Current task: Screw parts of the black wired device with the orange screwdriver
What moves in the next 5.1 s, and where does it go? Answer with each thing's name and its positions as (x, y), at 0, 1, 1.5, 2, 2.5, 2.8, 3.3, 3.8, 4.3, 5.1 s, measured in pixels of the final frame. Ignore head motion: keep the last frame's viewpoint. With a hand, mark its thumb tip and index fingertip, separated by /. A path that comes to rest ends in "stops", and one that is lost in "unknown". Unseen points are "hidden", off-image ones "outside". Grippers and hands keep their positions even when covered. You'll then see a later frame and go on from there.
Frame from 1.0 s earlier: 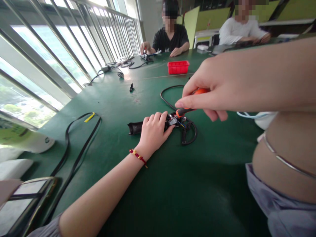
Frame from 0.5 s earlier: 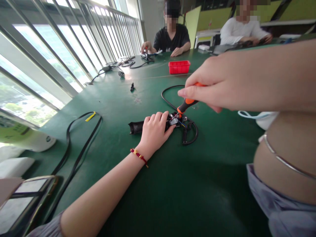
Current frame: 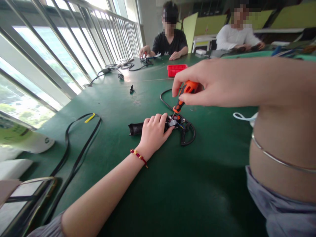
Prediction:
orange and black screwdriver: hidden (198, 141) (205, 140) (203, 148) (213, 139) (212, 139) (211, 135) (211, 138) stops
left hand: (172, 127)/(166, 116) (165, 125)/(162, 113) (167, 127)/(165, 116) (167, 126)/(164, 115) (168, 126)/(165, 114) (171, 126)/(166, 115) (169, 128)/(166, 114) (166, 126)/(166, 114) stops

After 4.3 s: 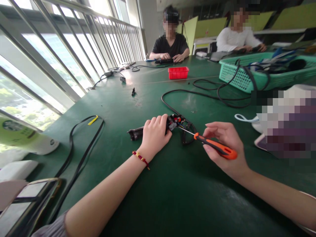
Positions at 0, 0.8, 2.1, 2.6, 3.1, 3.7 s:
orange and black screwdriver: (210, 143) (210, 141) (196, 168) (195, 167) (196, 167) (215, 138)
black wired device: (159, 128) (160, 127) (128, 128) (105, 127) (79, 127) (159, 134)
left hand: (167, 129)/(167, 117) (167, 129)/(167, 117) (142, 129)/(129, 135) unknown
right hand: (204, 145)/(208, 130) (203, 145)/(202, 141) (199, 174)/(188, 173) (199, 174)/(187, 173) (199, 174)/(187, 173) (208, 146)/(202, 137)

